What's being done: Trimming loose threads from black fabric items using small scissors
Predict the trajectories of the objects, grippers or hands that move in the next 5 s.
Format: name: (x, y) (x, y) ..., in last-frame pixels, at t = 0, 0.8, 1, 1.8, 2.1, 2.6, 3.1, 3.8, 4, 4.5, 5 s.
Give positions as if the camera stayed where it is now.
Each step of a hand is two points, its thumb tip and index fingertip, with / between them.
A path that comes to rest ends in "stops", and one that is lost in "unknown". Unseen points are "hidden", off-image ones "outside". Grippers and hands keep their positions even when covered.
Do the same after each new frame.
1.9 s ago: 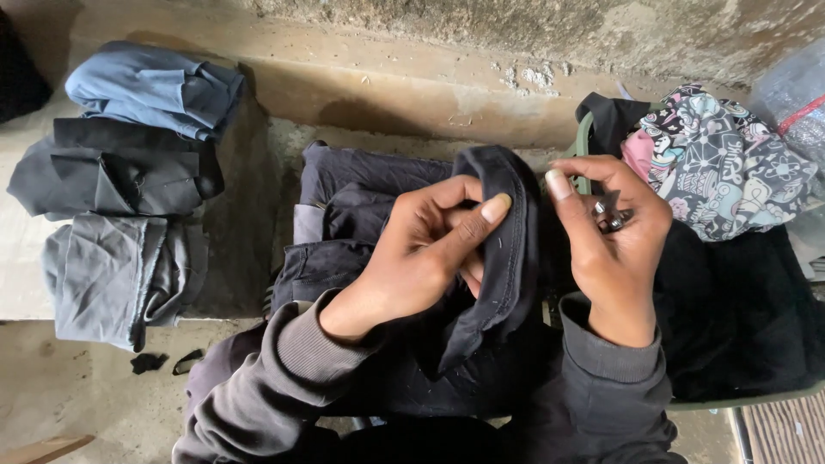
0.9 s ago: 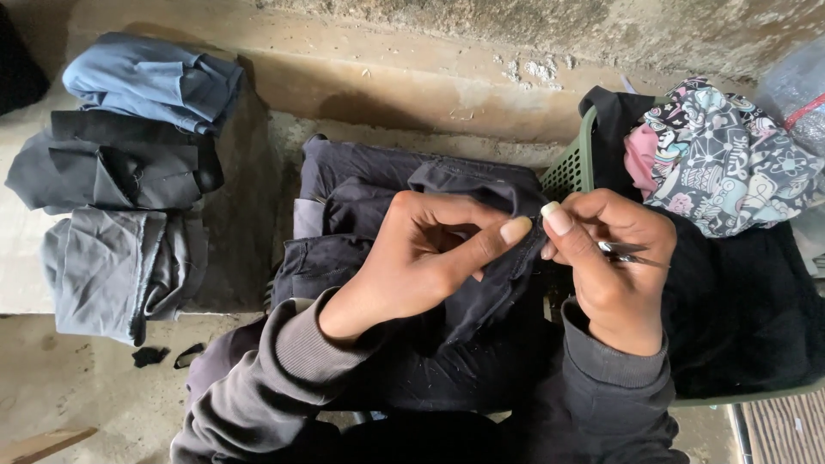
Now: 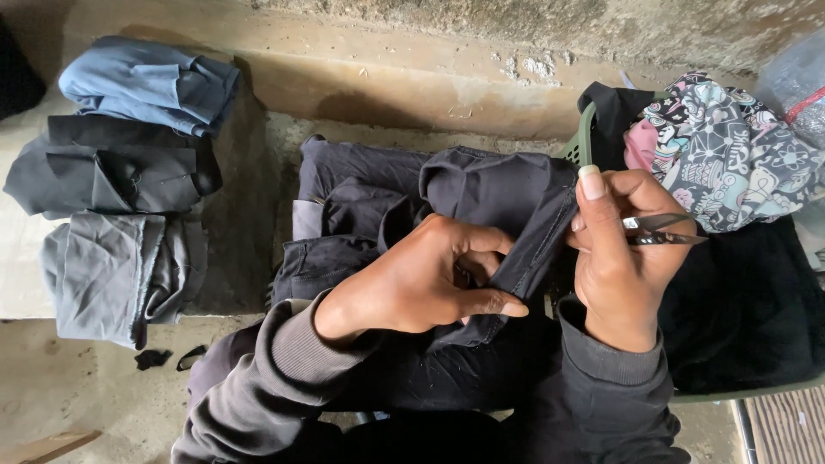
black fabric garment: (490, 213) (514, 218) (518, 212) (508, 213) (507, 212) (507, 218) (456, 266) (481, 231) (480, 235) (478, 235) (470, 237)
small metal thread snips: (655, 231) (675, 220) (671, 216) (666, 220) (670, 217) (657, 221) (574, 264) (620, 295) (635, 319) (646, 344) (645, 364)
left hand: (526, 314)/(518, 291) (523, 250)/(519, 226) (525, 247)/(514, 224) (520, 267)/(519, 265) (519, 272)/(519, 267) (513, 254)/(511, 253) (491, 282)/(483, 281) (491, 255)/(484, 246) (486, 258)/(471, 265) (490, 271)/(491, 271) (498, 282)/(478, 290)
right hand: (593, 173)/(585, 204) (622, 160)/(611, 196) (617, 157)/(608, 192) (617, 162)/(607, 202) (624, 159)/(611, 200) (604, 165)/(605, 193) (508, 279)/(490, 232) (549, 214)/(564, 249) (568, 226)/(586, 264) (580, 243)/(575, 259) (567, 265)/(581, 271)

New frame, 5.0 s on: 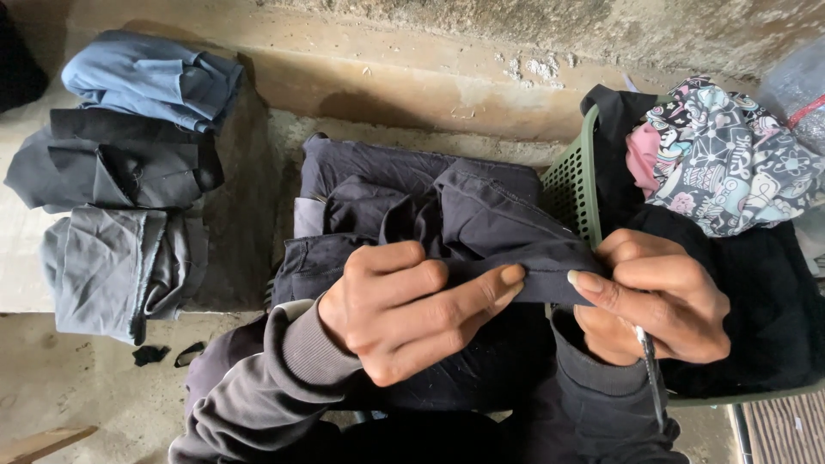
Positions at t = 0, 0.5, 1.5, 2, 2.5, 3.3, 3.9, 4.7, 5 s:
black fabric garment: (477, 238) (471, 261) (469, 256) (477, 260) (479, 256) (472, 258) (472, 256) (476, 246) (474, 245)
small metal thread snips: (651, 367) (612, 285) (602, 257) (620, 243) (628, 233) (622, 305) (622, 294) (556, 252) (550, 251)
left hand: (506, 284)/(486, 292) (498, 272)/(511, 266) (529, 282)/(505, 277) (533, 288)/(484, 294) (526, 274)/(454, 286) (512, 260)/(478, 290) (515, 255)/(452, 285) (507, 251)/(473, 293) (508, 252)/(460, 294)
right hand: (573, 268)/(587, 274) (541, 265)/(539, 263) (517, 242)/(527, 263) (529, 231)/(549, 269) (542, 228)/(543, 226) (525, 264)/(535, 244) (542, 240)/(546, 249) (565, 251)/(558, 213) (555, 261)/(545, 226)

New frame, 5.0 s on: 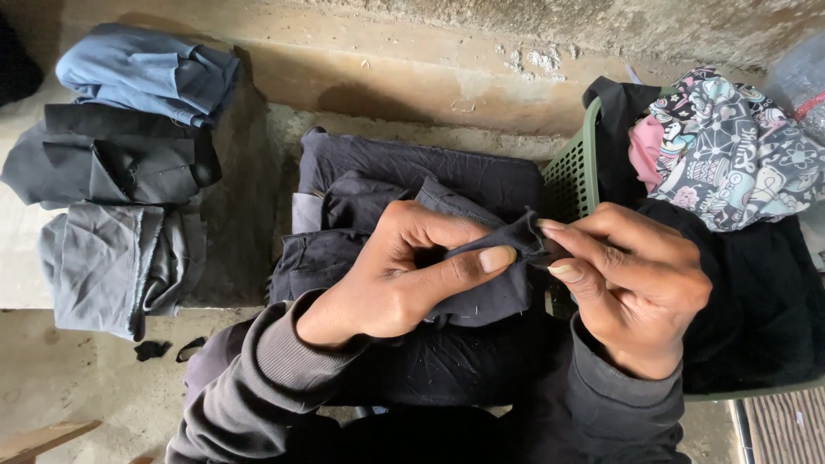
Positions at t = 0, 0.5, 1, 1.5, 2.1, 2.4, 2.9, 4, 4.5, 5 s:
black fabric garment: (474, 245) (476, 245) (477, 242) (472, 271) (472, 255) (461, 248) (464, 248) (453, 286) (443, 279) (491, 278)
small metal thread snips: (552, 250) (547, 251) (558, 241) (569, 235) (645, 237) (568, 286) (627, 272) (602, 285) (557, 266) (687, 237)
left hand: (509, 253)/(460, 295) (509, 254)/(440, 290) (508, 251)/(466, 295) (501, 223)/(453, 269) (482, 181)/(447, 241) (449, 146)/(459, 186) (453, 150)/(455, 178) (456, 236)/(444, 284) (405, 228)/(431, 248) (469, 324)/(478, 255)
right hand: (557, 260)/(548, 224) (550, 257)/(548, 231) (572, 244)/(561, 216) (534, 235)/(539, 190) (560, 193)/(575, 187) (472, 272)/(498, 222) (533, 207)/(544, 209) (509, 250)/(518, 245) (500, 269)/(512, 227) (621, 193)/(612, 219)

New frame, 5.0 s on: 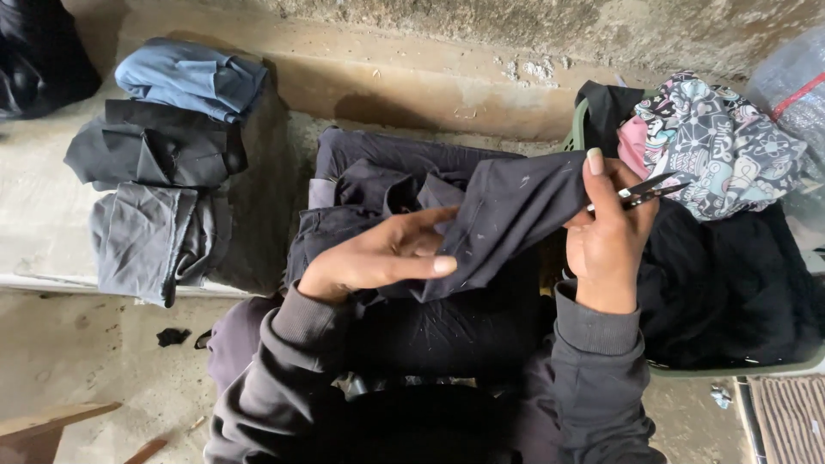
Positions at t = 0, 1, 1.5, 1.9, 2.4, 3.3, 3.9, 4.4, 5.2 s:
black fabric garment: (477, 232) (447, 281) (464, 254) (469, 235) (437, 272) (460, 255) (452, 251) (444, 245) (441, 254)
small metal thread snips: (644, 192) (522, 258) (709, 237) (726, 218) (541, 249) (681, 222) (673, 188) (594, 205) (546, 239)
left hand: (454, 257)/(467, 214) (476, 239)/(445, 277) (441, 246)/(439, 248) (415, 190)/(409, 209) (460, 229)/(471, 240) (434, 266)/(427, 264) (412, 255)/(393, 268) (405, 218)/(404, 245) (446, 211)/(452, 190)
right hand: (588, 158)/(582, 182) (463, 271)/(461, 216) (635, 205)/(632, 203) (670, 180)/(665, 202) (492, 233)/(485, 178) (605, 199)/(598, 185) (613, 163)/(609, 157) (541, 188)/(548, 179) (491, 221)/(503, 211)

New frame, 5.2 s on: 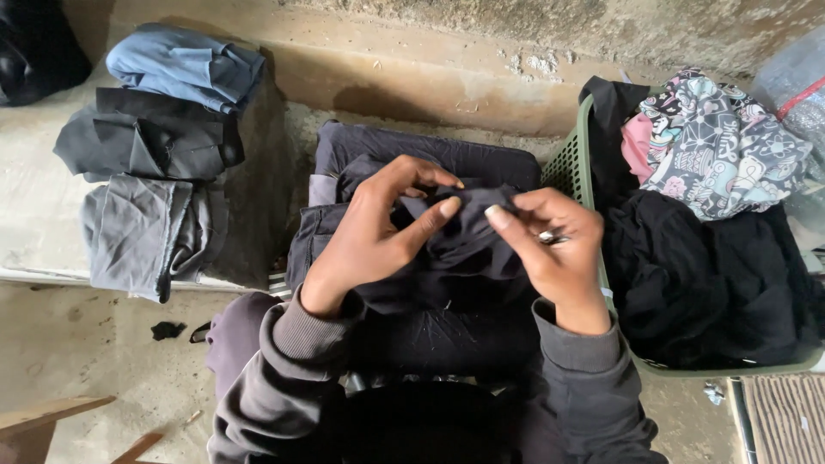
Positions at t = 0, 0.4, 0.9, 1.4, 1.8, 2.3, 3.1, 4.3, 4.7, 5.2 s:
black fabric garment: (445, 251) (473, 239) (460, 230) (440, 253) (448, 249) (458, 237) (448, 213) (428, 262) (443, 261) (512, 218)
small metal thread snips: (552, 237) (696, 217) (715, 207) (560, 240) (606, 235) (696, 226) (669, 192) (542, 314) (608, 242) outside
left hand: (452, 208)/(458, 187) (438, 254)/(429, 244) (385, 197)/(373, 193) (447, 225)/(438, 210) (427, 239)/(412, 216) (386, 224)/(386, 218) (336, 134)/(330, 153) (374, 376)/(387, 292) (348, 268)/(357, 263) (360, 181)/(351, 130)
right hand: (496, 217)/(508, 207) (651, 166)/(645, 188) (670, 158)/(674, 178) (509, 209)/(533, 162) (541, 197)/(550, 193) (640, 175)/(652, 171) (618, 157)/(621, 156) (504, 308)/(540, 269) (584, 222)/(589, 239) outside

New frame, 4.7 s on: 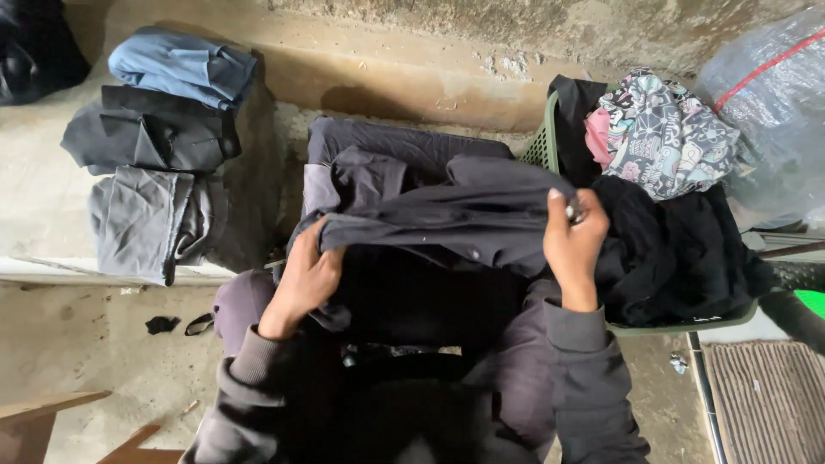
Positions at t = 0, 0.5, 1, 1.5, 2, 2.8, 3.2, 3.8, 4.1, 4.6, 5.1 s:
black fabric garment: (432, 232) (489, 180) (487, 272) (425, 292) (417, 278) (416, 288) (423, 296) (417, 283) (425, 244) (429, 285) (421, 293)
small metal thread snips: (574, 213) (819, 124) (802, 330) (571, 334) (475, 204) (502, 293) (495, 246) (503, 236) (618, 210) (536, 261) (555, 224)
left hand: (348, 238)/(356, 233) (359, 156)/(352, 110) (325, 299)/(334, 260) (371, 303)/(352, 276) (395, 204)/(382, 174) (410, 240)/(415, 217) (425, 254)/(432, 249) (421, 204)/(451, 176) (365, 139)/(366, 122) (433, 245)/(421, 174) (446, 259)/(468, 259)
right hand: (553, 197)/(558, 211) (797, 79)/(822, 71) (787, 306)/(785, 327) (539, 330)/(547, 344) (457, 214)/(473, 190) (478, 230)/(483, 231) (457, 253)/(444, 217) (463, 246)/(474, 240) (554, 188)/(568, 182) (486, 231)/(498, 229) (514, 212)/(503, 217)

